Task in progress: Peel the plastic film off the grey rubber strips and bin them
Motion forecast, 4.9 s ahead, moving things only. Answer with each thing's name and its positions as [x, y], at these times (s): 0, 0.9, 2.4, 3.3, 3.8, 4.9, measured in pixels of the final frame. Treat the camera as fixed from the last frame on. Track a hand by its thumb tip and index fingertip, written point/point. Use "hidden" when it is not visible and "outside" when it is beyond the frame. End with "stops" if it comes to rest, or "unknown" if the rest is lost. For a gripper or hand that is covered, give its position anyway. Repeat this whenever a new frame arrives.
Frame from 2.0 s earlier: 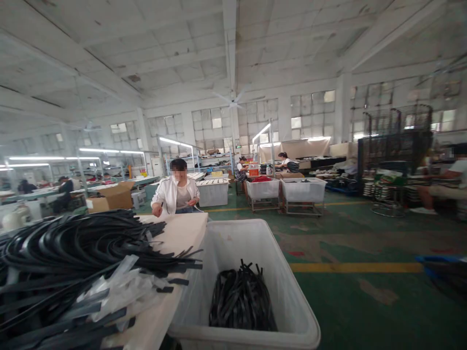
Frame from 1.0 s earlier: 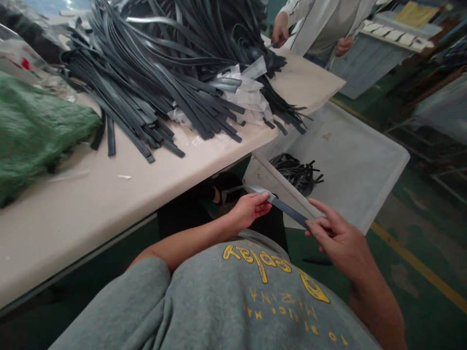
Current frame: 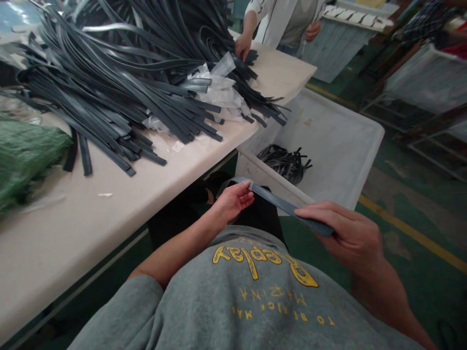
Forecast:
grey rubber strip: [286, 207] [299, 244] hidden hidden hidden hidden
clear plastic film sleeve: [247, 183] [255, 212] hidden hidden hidden hidden
left hand: [248, 182]/[249, 185] [249, 178]/[251, 177] [248, 190]/[248, 182] [234, 169]/[234, 157] [227, 114]/[228, 112] [215, 112]/[210, 110]
right hand: [308, 223]/[294, 215] [401, 219]/[370, 223] unknown

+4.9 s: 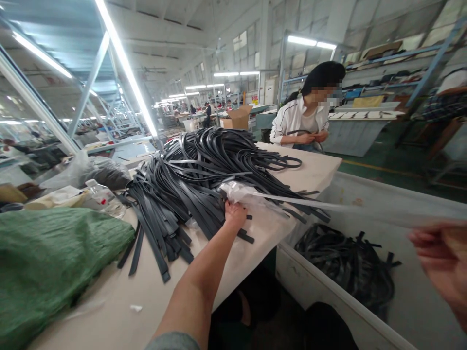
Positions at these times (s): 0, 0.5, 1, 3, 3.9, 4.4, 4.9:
clear plastic film sleeve: hidden hidden outside [322, 343] [258, 300] [242, 276] [264, 284]
grey rubber strip: hidden hidden hidden hidden [202, 205] [246, 253] outside
left hand: [247, 207]/[243, 204] [246, 206]/[243, 200] [248, 226]/[249, 218] unknown

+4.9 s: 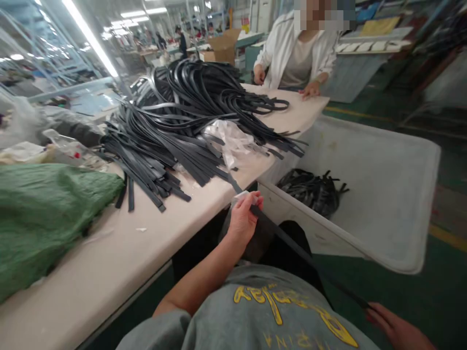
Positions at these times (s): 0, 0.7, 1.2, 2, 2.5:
clear plastic film sleeve: [242, 198] [254, 210] [252, 211] [253, 212] [259, 212]
grey rubber strip: [296, 248] [300, 226] [292, 245] [289, 242] [294, 243]
left hand: [250, 192]/[252, 194] [263, 208]/[264, 210] [258, 207]/[263, 208] [256, 208]/[262, 209] [269, 217]/[274, 219]

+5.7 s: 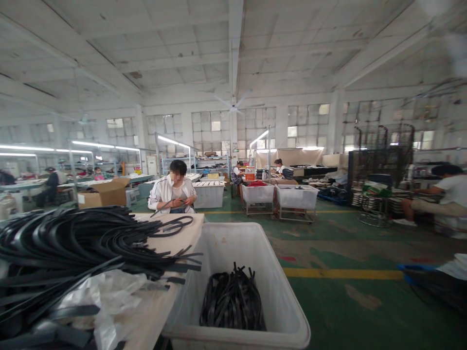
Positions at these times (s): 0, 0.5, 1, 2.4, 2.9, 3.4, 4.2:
grey rubber strip: hidden hidden outside [236, 315] [233, 334] outside hidden

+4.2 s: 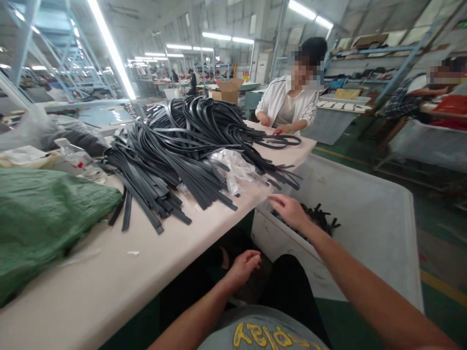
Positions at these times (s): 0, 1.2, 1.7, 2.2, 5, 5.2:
clear plastic film sleeve: hidden [250, 187] [288, 218] [361, 236] [261, 235] [283, 258]
grey rubber strip: hidden hidden hidden hidden [281, 261] [308, 296]
left hand: [260, 255]/[260, 254] [243, 165]/[240, 158] [232, 171]/[233, 163] [236, 172]/[234, 159] [264, 230]/[268, 234] [304, 256]/[307, 264]
right hand: [271, 201]/[267, 197] [259, 197]/[259, 204] [317, 240]/[310, 242] [393, 266]/[383, 257] unknown

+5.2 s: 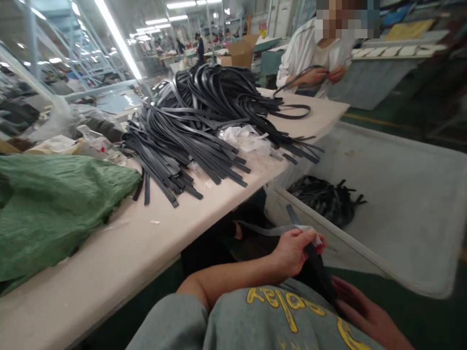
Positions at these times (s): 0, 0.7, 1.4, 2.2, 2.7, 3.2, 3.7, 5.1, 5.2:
clear plastic film sleeve: [292, 230] [270, 213] [268, 211] [280, 214] [298, 224] [293, 221] [291, 218] [298, 233] [299, 237]
grey rubber strip: [317, 264] [329, 242] [295, 248] [311, 258] [329, 250] [330, 247] [334, 249] [339, 276] [352, 277]
left hand: [315, 228]/[318, 237] [270, 208]/[276, 210] [269, 205]/[276, 208] [292, 224]/[300, 227] [320, 237]/[330, 243] [311, 226]/[321, 231] [302, 221]/[311, 223] [307, 240]/[317, 243] [308, 242]/[319, 244]
right hand: [336, 297]/[327, 282] [330, 270]/[312, 264] [308, 276]/[295, 272] [312, 269]/[308, 287] [336, 253]/[333, 232] [338, 254]/[337, 229] [344, 258]/[338, 235] [380, 312]/[361, 302] [390, 316]/[377, 304]

